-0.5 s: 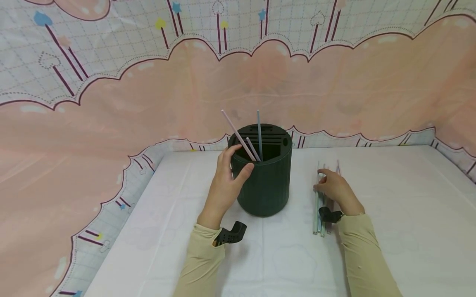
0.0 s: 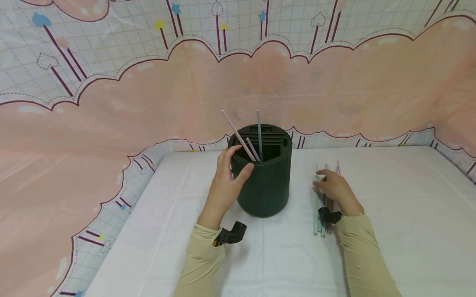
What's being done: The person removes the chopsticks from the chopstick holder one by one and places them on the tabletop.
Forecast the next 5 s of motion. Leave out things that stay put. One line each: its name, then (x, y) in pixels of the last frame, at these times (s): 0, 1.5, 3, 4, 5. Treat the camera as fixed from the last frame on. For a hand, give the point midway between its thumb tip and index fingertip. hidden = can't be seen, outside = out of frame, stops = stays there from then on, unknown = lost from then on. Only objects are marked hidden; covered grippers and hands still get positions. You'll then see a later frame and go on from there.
purple chopstick: (254, 151) (254, 151) (278, 144) (298, 144) (346, 133)
pink chopstick: (239, 137) (239, 137) (279, 126) (295, 130) (295, 130)
right hand: (310, 177) (281, 147) (270, 150) (294, 139) (353, 126)

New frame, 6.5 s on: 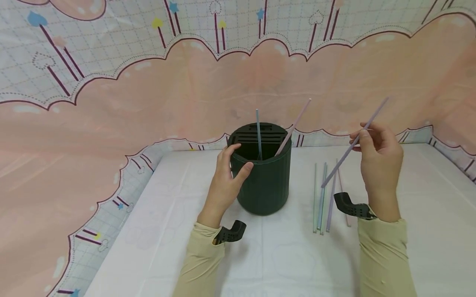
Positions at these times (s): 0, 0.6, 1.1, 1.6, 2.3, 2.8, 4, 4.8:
purple chopstick: (356, 142) (356, 178) (357, 189) (355, 200) stops
pink chopstick: (292, 129) (292, 129) (292, 129) (292, 129) (292, 129) (292, 129) (280, 134) (339, 126)
right hand: (356, 128) (349, 156) (346, 172) (344, 178) (335, 133) (298, 135) (270, 155) (308, 135)

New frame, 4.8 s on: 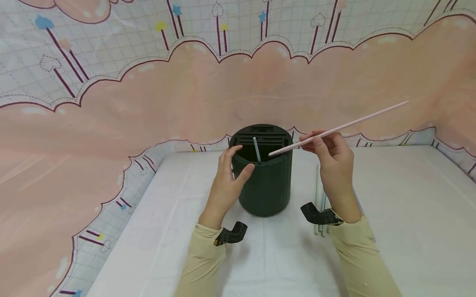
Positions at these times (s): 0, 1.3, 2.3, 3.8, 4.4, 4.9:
pink chopstick: (338, 128) (321, 150) (308, 198) stops
right hand: (307, 136) (314, 145) (305, 179) (294, 145) (271, 151) (258, 155)

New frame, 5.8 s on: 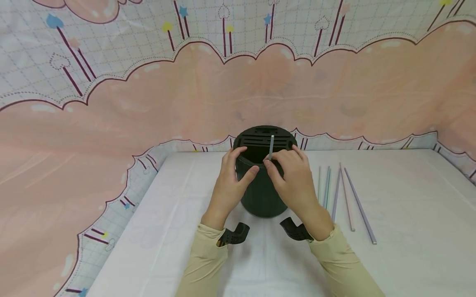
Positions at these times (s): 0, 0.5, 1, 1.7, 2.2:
blue chopstick: (271, 149) (297, 144) (351, 132) (367, 145) (357, 184)
right hand: (260, 161) (286, 146) (342, 131) (359, 134) (349, 165)

